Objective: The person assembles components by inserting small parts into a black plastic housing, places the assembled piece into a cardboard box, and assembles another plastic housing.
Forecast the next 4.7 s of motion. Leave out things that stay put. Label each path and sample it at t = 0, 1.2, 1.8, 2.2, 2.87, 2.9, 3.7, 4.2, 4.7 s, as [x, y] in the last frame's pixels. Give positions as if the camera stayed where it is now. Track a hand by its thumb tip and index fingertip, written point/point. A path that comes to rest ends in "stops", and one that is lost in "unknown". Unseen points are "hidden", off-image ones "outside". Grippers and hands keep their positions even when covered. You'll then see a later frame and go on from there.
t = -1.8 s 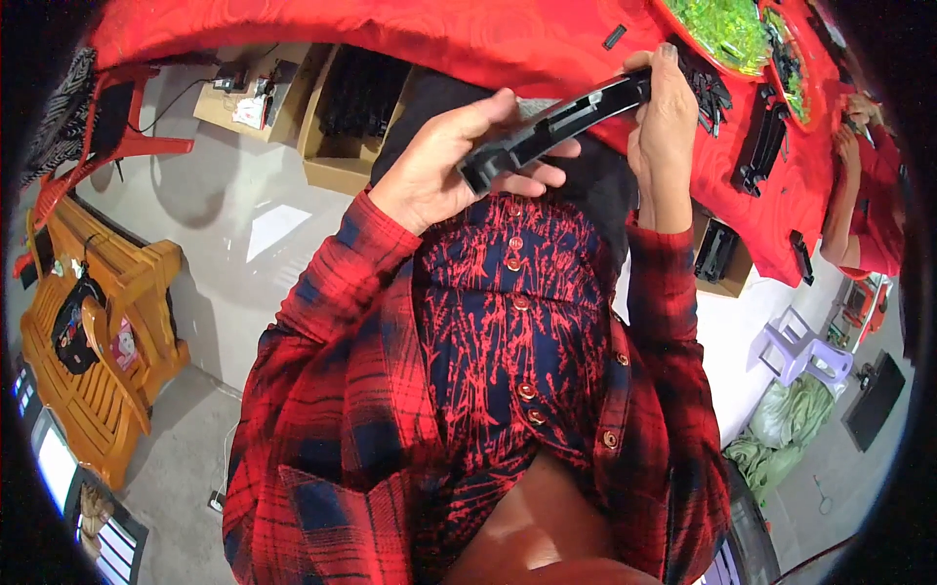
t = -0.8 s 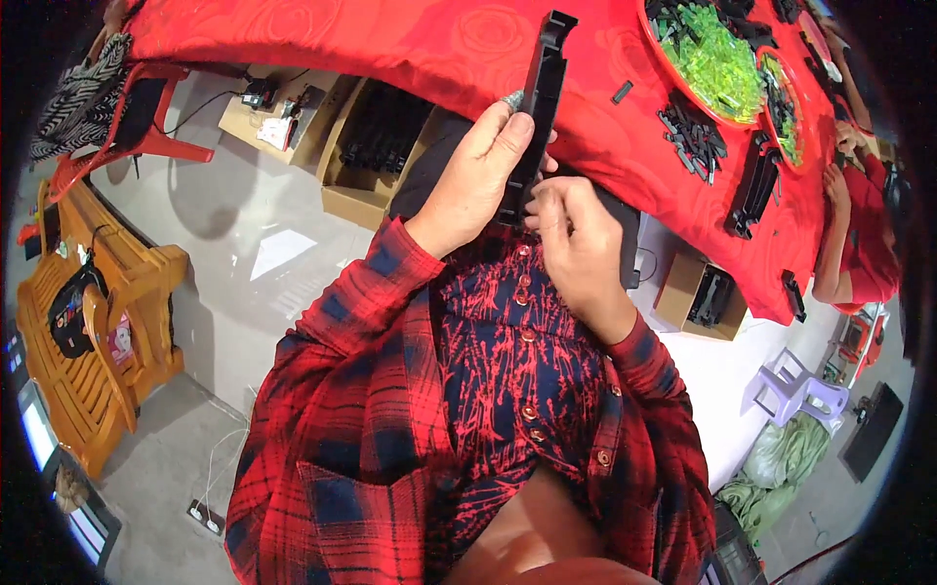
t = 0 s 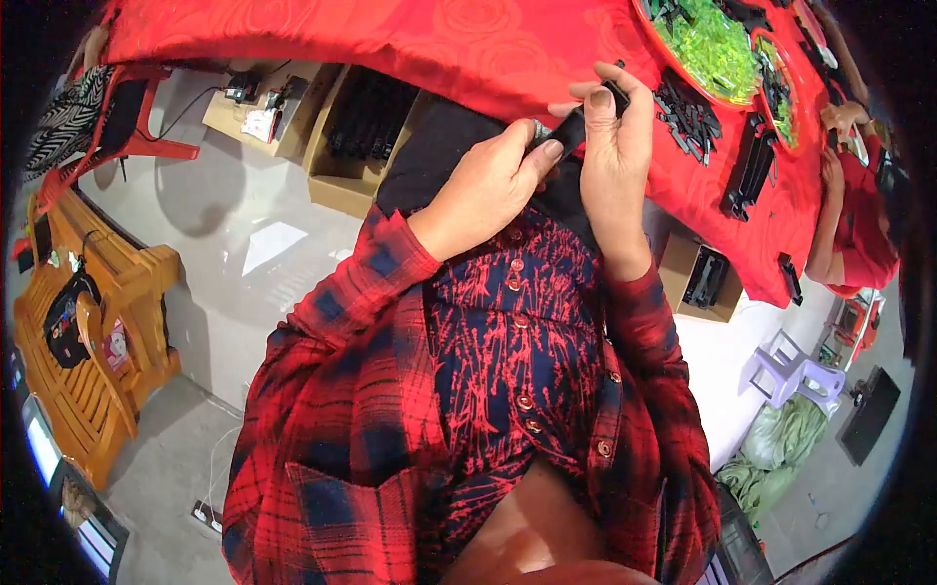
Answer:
long black plastic housing: [564, 137] [565, 159] [551, 171] [547, 149] [538, 126] [539, 125] [542, 128] [535, 133] [535, 132]
left hand: [555, 149]/[538, 156] [555, 132]/[581, 164] [542, 140]/[573, 154] [532, 125]/[565, 135] [521, 116]/[545, 118] stops
right hand: [596, 87]/[598, 73] [628, 93]/[620, 85] [623, 90]/[610, 83] [612, 115]/[648, 98] [542, 167]/[556, 113] [542, 168]/[555, 112] [541, 171]/[562, 122] stops

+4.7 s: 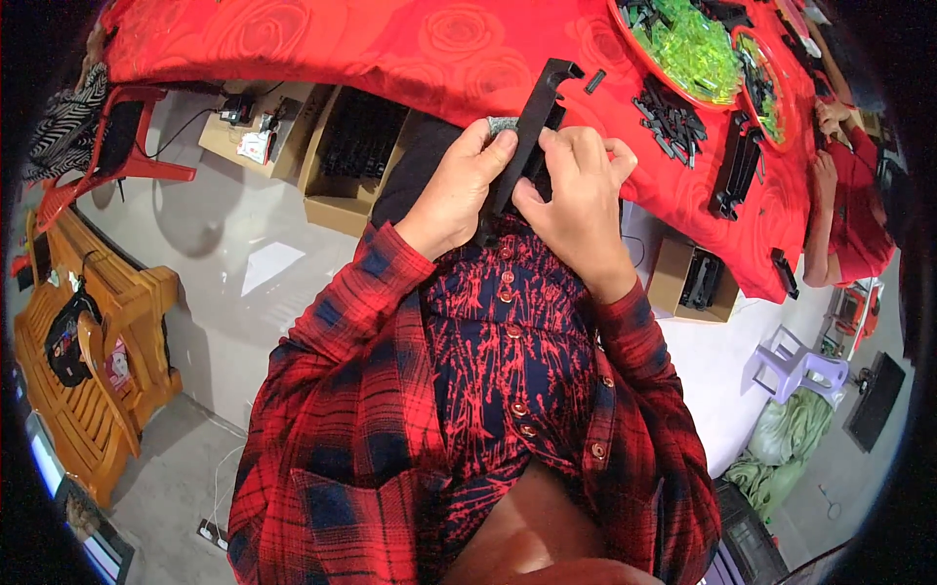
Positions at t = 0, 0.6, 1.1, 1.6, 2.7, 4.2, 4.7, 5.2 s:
long black plastic housing: [521, 148] [517, 149] [517, 152] [499, 192] [509, 95] [568, 136] [570, 145] [563, 145]
left hand: [510, 131]/[528, 131] [501, 120]/[529, 131] [498, 122]/[521, 131] [514, 161]/[526, 181] [507, 86]/[513, 91] [561, 150]/[555, 160] [565, 153]/[559, 171] [559, 157]/[550, 171]
right hand: [528, 182]/[544, 137] [526, 169]/[536, 140] [525, 167]/[533, 146] [577, 188]/[575, 128] [512, 196]/[537, 144] [624, 62]/[597, 55] [628, 80]/[607, 72] [599, 100]/[596, 85]

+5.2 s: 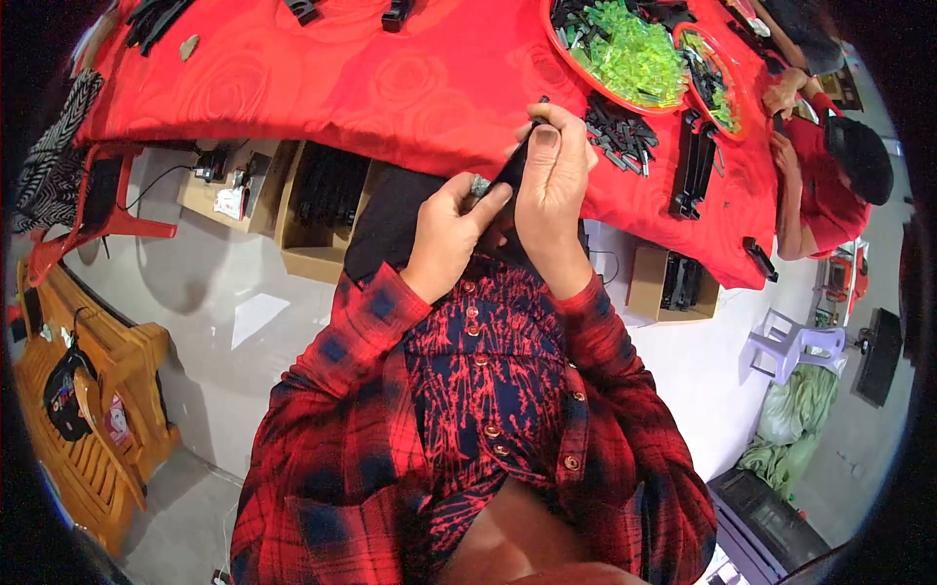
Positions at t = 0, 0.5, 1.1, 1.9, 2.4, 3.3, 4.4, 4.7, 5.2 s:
long black plastic housing: [508, 178] [511, 192] [495, 199] [508, 209] [499, 222] [503, 219] [473, 169] [473, 164] [461, 168]
left hand: [507, 191]/[500, 205] [505, 205]/[497, 208] [499, 211]/[491, 206] [483, 178]/[522, 193] [478, 184]/[519, 194] [484, 190]/[517, 197] [448, 156]/[475, 134] [444, 166]/[477, 147] [429, 161]/[469, 148]
right hand: [536, 130]/[533, 115] [537, 151]/[542, 127] [509, 169]/[520, 142] [568, 122]/[551, 122] [567, 120]/[537, 120] [565, 118]/[533, 121] [476, 170]/[492, 139] [475, 172]/[478, 157] [472, 185]/[479, 157]

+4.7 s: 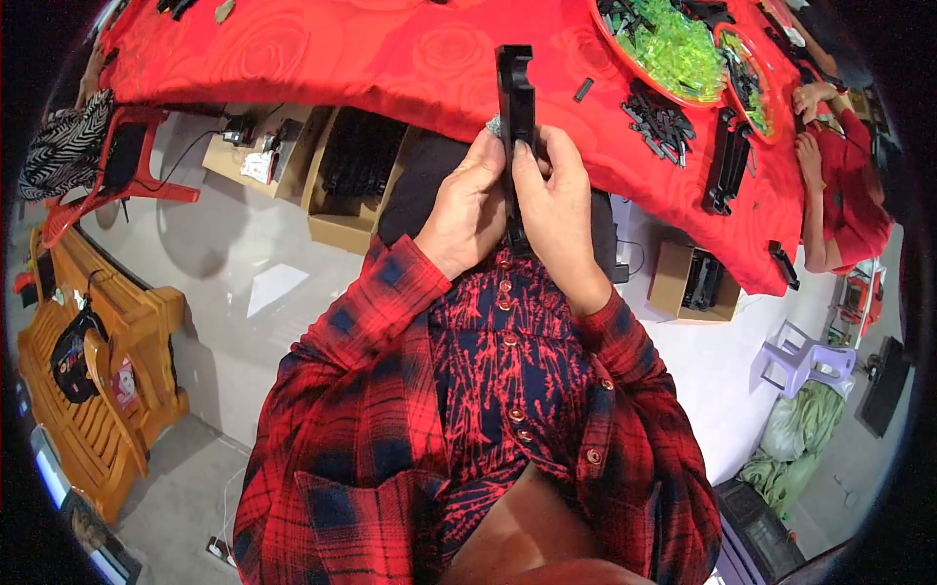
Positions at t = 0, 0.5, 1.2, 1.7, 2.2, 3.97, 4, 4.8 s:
long black plastic housing: [517, 139] [505, 141] [498, 142] [492, 140] [500, 160] [499, 106] [501, 105] [520, 98]
left hand: [489, 137]/[522, 122] [474, 132]/[515, 123] [473, 139]/[504, 124] [470, 139]/[504, 119] [473, 122]/[517, 138] [518, 124]/[504, 99] [518, 120]/[501, 93] [527, 124]/[515, 78]
right hand: [518, 147]/[522, 133] [515, 160]/[524, 132] [499, 190]/[506, 146] [498, 190]/[495, 142] [569, 160]/[566, 134] [655, 73]/[661, 63] [665, 69]/[672, 59] [666, 42]/[674, 52]

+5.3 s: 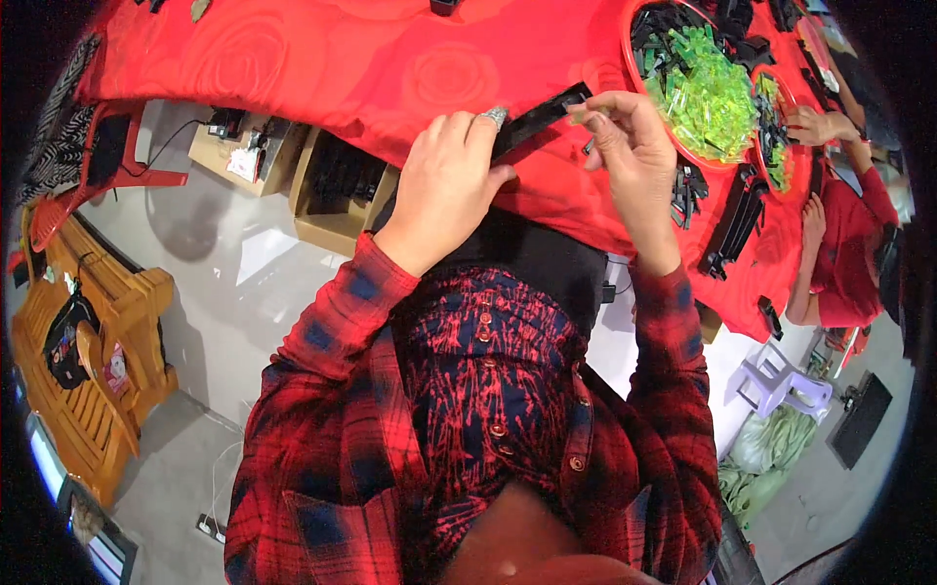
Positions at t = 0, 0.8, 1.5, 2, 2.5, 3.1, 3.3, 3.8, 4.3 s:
long black plastic housing: [507, 139] [505, 149] [506, 153] [505, 153] [517, 133] [531, 161] [527, 136] [497, 143] [489, 144]
small translucent green plastic piece: [575, 110] [539, 134] [550, 137] [544, 136] [626, 146] [656, 161] [616, 147] [539, 134] [530, 131]
left hand: [506, 174]/[502, 117] [497, 169]/[490, 139] [501, 172]/[491, 140] [502, 170]/[492, 140] [488, 151]/[530, 126] [511, 165]/[544, 144] [507, 147]/[516, 117] [491, 168]/[471, 136] [489, 166]/[465, 137]
right hand: [590, 115]/[589, 105] [547, 133]/[548, 121] [548, 139]/[548, 126] [547, 141]/[545, 125] [643, 152]/[642, 140] [673, 167]/[670, 156] [637, 148]/[635, 134] [546, 137]/[554, 126] [536, 132]/[547, 125]

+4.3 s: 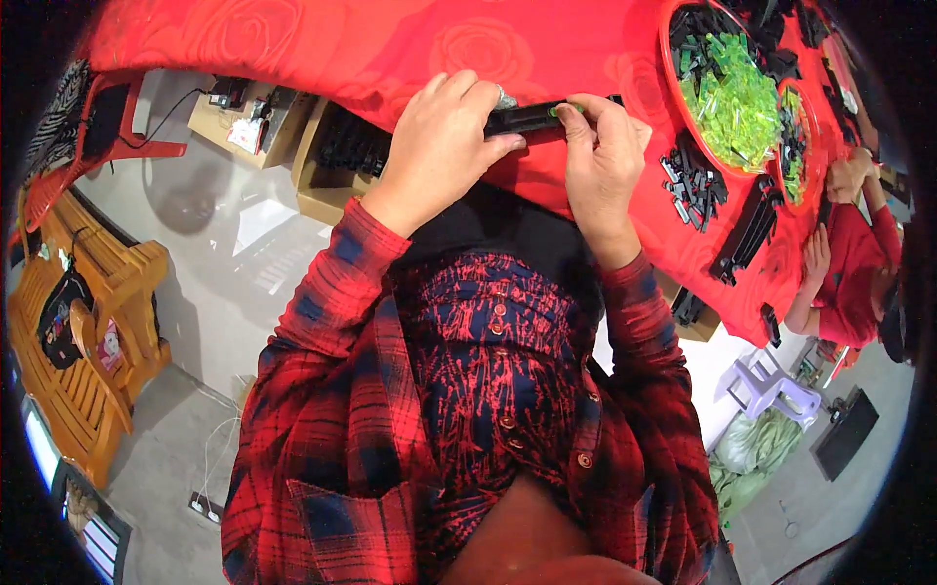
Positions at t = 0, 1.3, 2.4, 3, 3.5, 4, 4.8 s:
long black plastic housing: [512, 120] [516, 122] [507, 119] [520, 107] [548, 144] [589, 209] [596, 234]
left hand: [511, 143]/[489, 111] [515, 141]/[491, 111] [512, 137]/[492, 108] [513, 136]/[489, 107] [546, 171]/[529, 155] [572, 227]/[565, 221] [583, 230]/[587, 239]
right hand: [562, 112]/[575, 107] [559, 108]/[568, 104] [532, 110]/[538, 103] [671, 110]/[677, 96] [732, 103]/[742, 95] [668, 145]/[656, 121] [700, 204]/[655, 181]

